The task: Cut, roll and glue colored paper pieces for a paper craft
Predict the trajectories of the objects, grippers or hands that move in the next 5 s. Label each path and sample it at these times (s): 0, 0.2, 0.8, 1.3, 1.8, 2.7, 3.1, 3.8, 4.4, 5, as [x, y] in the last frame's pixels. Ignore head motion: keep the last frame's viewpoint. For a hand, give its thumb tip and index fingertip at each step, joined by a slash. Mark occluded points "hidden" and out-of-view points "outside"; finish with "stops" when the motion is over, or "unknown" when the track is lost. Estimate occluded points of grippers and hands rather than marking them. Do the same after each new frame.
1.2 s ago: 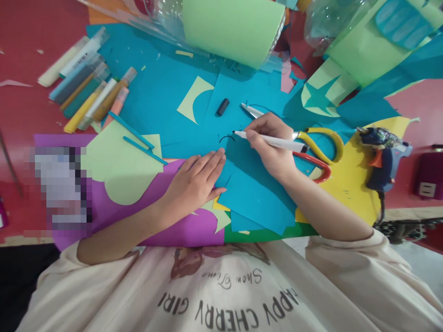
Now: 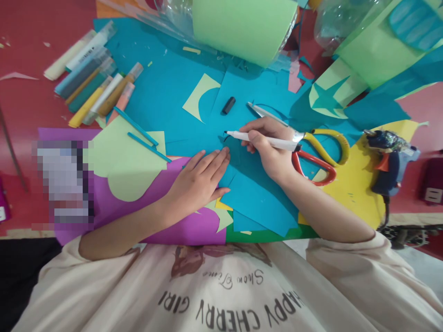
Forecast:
white marker pen: [262, 140] [247, 146] [242, 150] [254, 138] [241, 149] [243, 146] [252, 142] [251, 144] [257, 144] [261, 144]
right hand: [245, 131]/[237, 136] [233, 143]/[229, 142] [225, 150]/[221, 150] [239, 132]/[235, 135] [225, 149]/[222, 149] [228, 145]/[226, 146] [235, 137]/[234, 143] [234, 138]/[236, 145] [238, 136]/[243, 147] [242, 135]/[246, 145]

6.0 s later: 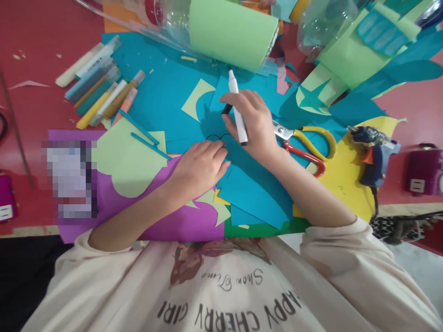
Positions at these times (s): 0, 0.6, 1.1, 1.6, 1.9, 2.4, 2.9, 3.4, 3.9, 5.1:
white marker pen: [238, 109] [244, 134] [263, 124] [258, 133] [254, 136] [250, 138] [230, 123] [193, 93] stops
black marker cap: [227, 109] [222, 141] [205, 130] [213, 135] [216, 141] [219, 143] [196, 128] [169, 108] stops
small teal paper piece: [231, 149] [231, 149] [231, 149] [231, 149] [231, 149] [231, 149] [231, 149] [231, 149] [233, 148] [222, 160]
left hand: [227, 161]/[224, 154] [227, 150]/[219, 138] [204, 131]/[210, 128] [214, 141]/[212, 132] [219, 147]/[216, 140] [219, 151]/[216, 149] [204, 127]/[203, 124] [191, 123]/[182, 110] [205, 130]/[204, 129] [227, 162]/[234, 164]
right hand: [222, 115]/[214, 109] [220, 153]/[221, 129] [263, 117]/[242, 118] [252, 120]/[252, 132] [246, 121]/[250, 137] [241, 125]/[247, 141] [229, 145]/[227, 123] [230, 152]/[227, 137] [235, 143]/[236, 133] [236, 144]/[233, 142]

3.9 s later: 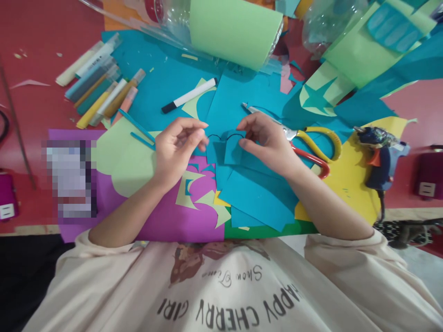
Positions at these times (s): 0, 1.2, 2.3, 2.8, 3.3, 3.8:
red and yellow scissors: [291, 136] [291, 136] [309, 143] [292, 162] [271, 185] [252, 129]
small teal paper piece: [234, 149] [222, 161] [220, 159] [221, 161] [223, 160] [231, 179]
left hand: [205, 130]/[205, 129] [228, 163]/[235, 165] [226, 157]/[237, 165] [228, 157]/[236, 168] [232, 169]/[240, 170] [244, 192]/[236, 188]
right hand: [236, 144]/[237, 134] [237, 145]/[234, 143] [304, 167]/[298, 149] unknown

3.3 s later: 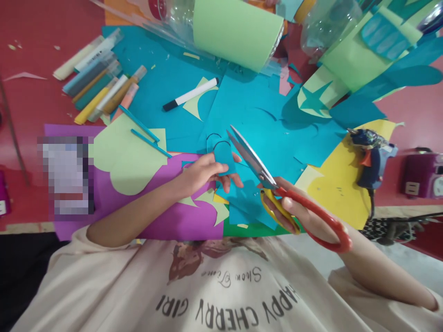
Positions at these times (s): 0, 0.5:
red and yellow scissors: [270, 183] [253, 127]
small teal paper piece: [224, 158] [231, 176]
left hand: [233, 166]/[239, 168] [244, 189]/[236, 185]
right hand: [276, 195]/[262, 195] [236, 162]/[235, 141]

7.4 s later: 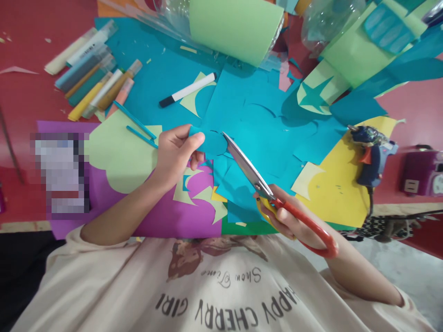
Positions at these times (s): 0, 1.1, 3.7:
small teal paper piece: [210, 144] [191, 119] [208, 93]
small teal paper piece: hidden [212, 146] [217, 158]
left hand: [206, 137]/[187, 151] [190, 114]/[181, 127] [219, 161]/[196, 170]

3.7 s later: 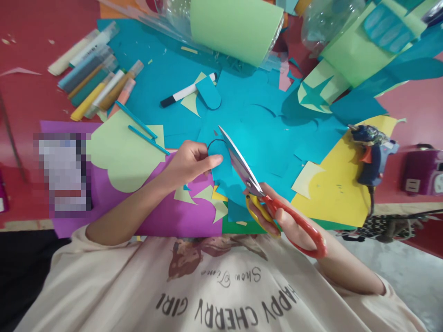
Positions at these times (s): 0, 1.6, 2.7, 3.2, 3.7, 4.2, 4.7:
small teal paper piece: [218, 157] [218, 154] [212, 140] [211, 144] [215, 150] [214, 149] [213, 147]
left hand: [220, 160]/[197, 169] [215, 152]/[189, 159] [219, 146]/[208, 168] [218, 149]/[214, 170] [221, 157]/[216, 177] [219, 156]/[214, 175] [220, 151]/[208, 173]

